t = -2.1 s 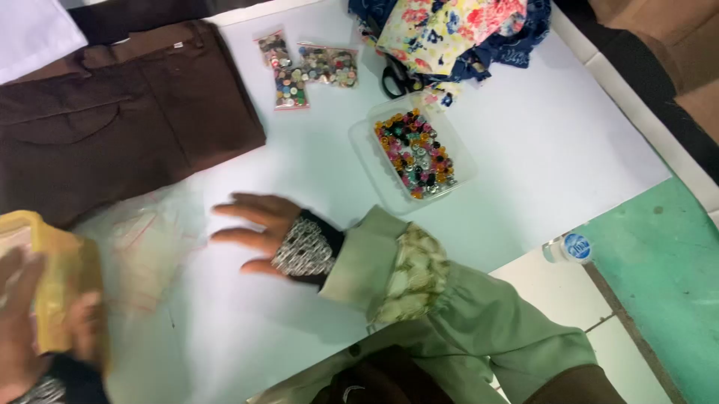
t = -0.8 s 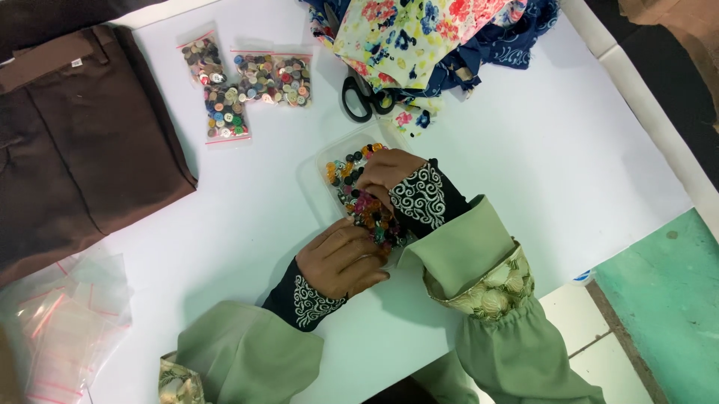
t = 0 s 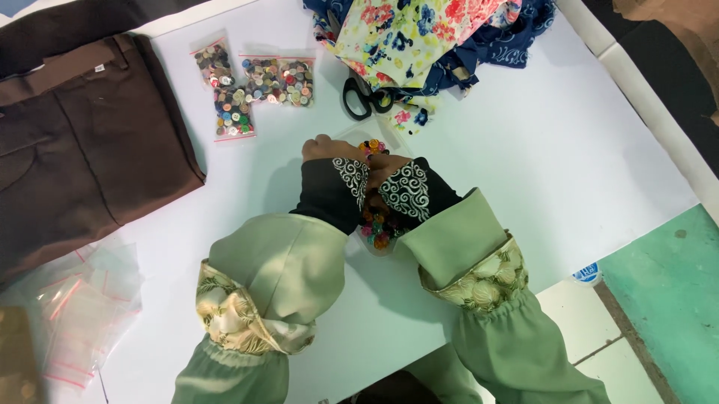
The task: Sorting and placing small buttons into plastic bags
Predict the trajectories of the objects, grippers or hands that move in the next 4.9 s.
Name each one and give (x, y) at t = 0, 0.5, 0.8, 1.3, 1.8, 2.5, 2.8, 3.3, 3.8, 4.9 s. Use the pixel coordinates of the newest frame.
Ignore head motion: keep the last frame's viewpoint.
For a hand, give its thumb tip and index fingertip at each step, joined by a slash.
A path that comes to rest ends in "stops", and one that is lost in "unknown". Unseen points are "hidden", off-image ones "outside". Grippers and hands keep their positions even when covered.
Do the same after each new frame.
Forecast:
bunch of orange buttons: hidden hidden hidden (342, 160) (336, 183) hidden hidden hidden (307, 182) (242, 254)
left hand: (335, 161)/(331, 164) (333, 161)/(330, 167) (368, 150)/(342, 152) (339, 167)/(335, 144) (331, 158)/(341, 144) (385, 206)/(379, 203) (368, 209)/(365, 204) (371, 191)/(355, 185) (305, 188)/(307, 179) (217, 334)/(197, 233)
right hand: (359, 191)/(355, 192) (347, 189)/(353, 190) (351, 172)/(366, 179) (347, 159)/(338, 151) (355, 157)/(340, 137) (385, 184)/(387, 161) (391, 201)/(391, 174) (384, 155)/(399, 169) (348, 173)/(339, 157) (263, 246)/(244, 238)

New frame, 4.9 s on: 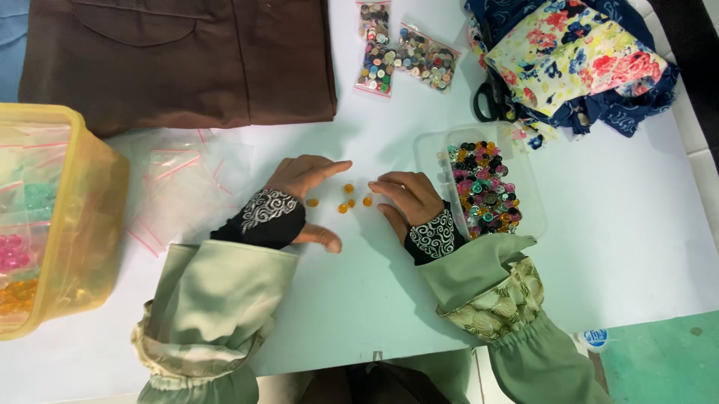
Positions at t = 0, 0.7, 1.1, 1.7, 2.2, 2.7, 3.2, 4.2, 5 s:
left hand: (338, 255)/(349, 161) (395, 221)/(406, 173) (499, 212)/(492, 198) (471, 204)/(462, 192) (501, 182)/(471, 181) (483, 177)/(456, 182) (463, 182)/(451, 192) (307, 185)/(314, 171) (379, 198)/(391, 180)
right hand: (383, 198)/(373, 184) (433, 191)/(434, 163) (486, 151)/(482, 143) (512, 146)/(522, 170) (475, 172)/(478, 171) (474, 168)/(490, 162) (469, 168)/(480, 163) (358, 217)/(356, 213) (493, 162)/(485, 162)

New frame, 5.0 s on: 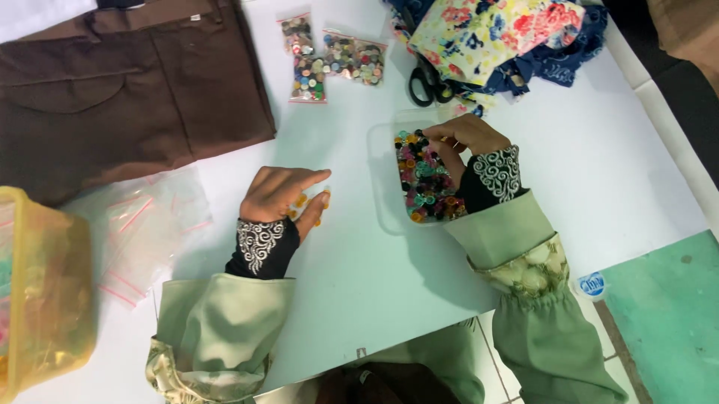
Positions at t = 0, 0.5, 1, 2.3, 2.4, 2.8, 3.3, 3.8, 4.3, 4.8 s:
bunch of orange buttons: (306, 206) (306, 206) (306, 206) (306, 206) (306, 206) (306, 206) (290, 210) (281, 206) (282, 196) (293, 188)
left hand: (324, 196)/(328, 176) (400, 153)/(396, 160) (404, 163)/(404, 148) (251, 187)/(253, 167) (250, 185)/(252, 165) (250, 184)/(250, 165) (251, 184)/(251, 164) (251, 186)/(252, 166) (250, 190)/(254, 174) (250, 186)/(255, 168)
right hand: (433, 137)/(427, 139) (404, 171)/(404, 158) (449, 132)/(445, 121) (320, 191)/(313, 192) (322, 189)/(314, 189) (308, 199)/(303, 196) (291, 199)/(282, 197) (291, 218)/(287, 213) (283, 220)/(276, 212) (269, 233)/(262, 228)

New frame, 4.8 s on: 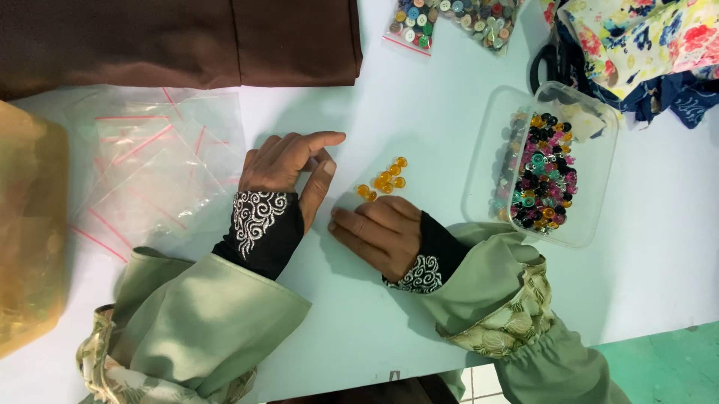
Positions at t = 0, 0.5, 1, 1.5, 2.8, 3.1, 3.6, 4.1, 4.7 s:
small clear zip bag: hidden hidden hidden hidden hidden (166, 233) (321, 196) (346, 183) (342, 196)
bunch of orange buttons: (384, 182) (386, 187) (383, 197) stops
left hand: (325, 160)/(340, 139) (380, 216)/(386, 173) (524, 232)/(530, 214) (574, 237)/(542, 239) (107, 247)/(115, 250) (122, 316)/(143, 311) (290, 193)/(313, 172) (339, 183)/(329, 178) (347, 189)/(333, 193)
right hand: (337, 233)/(328, 223) (397, 157)/(396, 149) (595, 119)/(590, 121) (534, 137)/(549, 119) (177, 251)/(170, 188) (235, 213)/(226, 151) (349, 215)/(351, 165) (378, 219)/(390, 182) (340, 239)/(344, 212)

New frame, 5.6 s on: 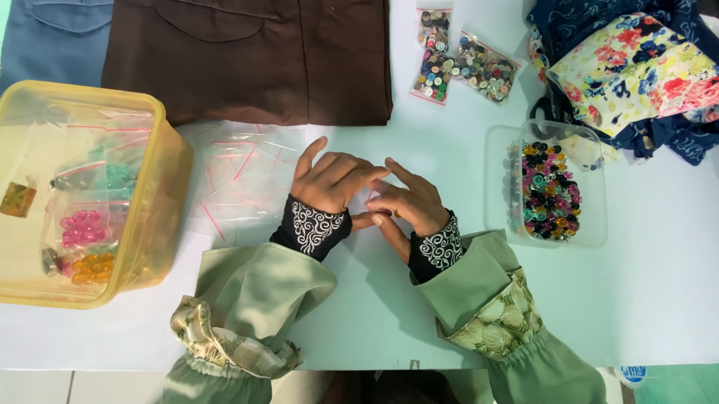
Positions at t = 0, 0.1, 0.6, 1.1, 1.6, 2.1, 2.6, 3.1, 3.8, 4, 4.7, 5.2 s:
small clear zip bag: (366, 195) (364, 195) (363, 200) (359, 184) (365, 197) (375, 198) (377, 201) (373, 194) (372, 195) (374, 193) (381, 207) (360, 189)
bunch of orange buttons: (400, 207) (400, 207) (400, 207) (400, 207) (400, 207) (403, 210) (406, 206) (407, 210) (412, 211) (414, 212) (383, 211) (359, 211)
left hand: (386, 201)/(384, 172) (375, 200)/(380, 174) (373, 204)/(377, 178) (365, 184)/(362, 165) (385, 210)/(383, 180) (387, 211)/(387, 182) (390, 215)/(394, 189) (391, 209)/(388, 179) (391, 212)/(388, 173) (391, 209)/(391, 170) (389, 223)/(397, 182) (369, 178)/(381, 158)
right hand: (376, 211)/(371, 206) (372, 213)/(367, 204) (371, 221)/(367, 199) (414, 186)/(400, 178) (404, 204)/(397, 195) (409, 194)/(405, 198) (409, 202)/(405, 192) (415, 192)/(408, 190) (389, 202)/(388, 205) (409, 195)/(402, 197) (420, 218)/(404, 208) (403, 210)/(401, 194)

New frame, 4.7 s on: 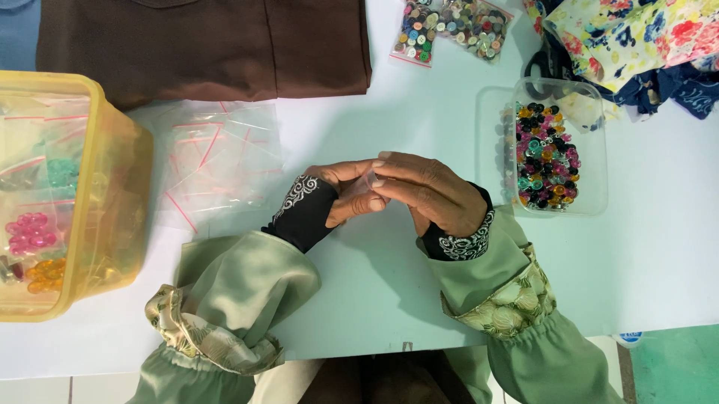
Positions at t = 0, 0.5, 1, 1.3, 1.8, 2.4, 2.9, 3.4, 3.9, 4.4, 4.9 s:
small clear zip bag: (359, 186) (334, 168) (352, 176) (370, 189) (381, 180) (390, 187) (390, 177) (379, 187) (371, 180) stops
bunch of orange buttons: (361, 192) (333, 193) (340, 205) (351, 219) (372, 192) (386, 207) (383, 185) (375, 203) (367, 201) stops
left hand: (369, 204)/(377, 158) (342, 156)/(356, 132) (363, 173)/(372, 146) (385, 193)/(395, 167) (377, 186)/(405, 180) (394, 228)/(397, 204) (381, 173)/(382, 162) (377, 167)/(374, 164) (363, 152)/(361, 147) (372, 169)/(378, 170) (380, 173)/(376, 165)
right hand: (397, 199)/(379, 189) (385, 188)/(382, 171) (400, 167)/(391, 170) (395, 179)/(394, 165) (400, 174)/(403, 165) (402, 171)/(414, 142) (392, 175)/(403, 141) (397, 168)/(399, 167) (381, 185)/(384, 184) (398, 166)/(395, 165) (394, 168)/(390, 170)

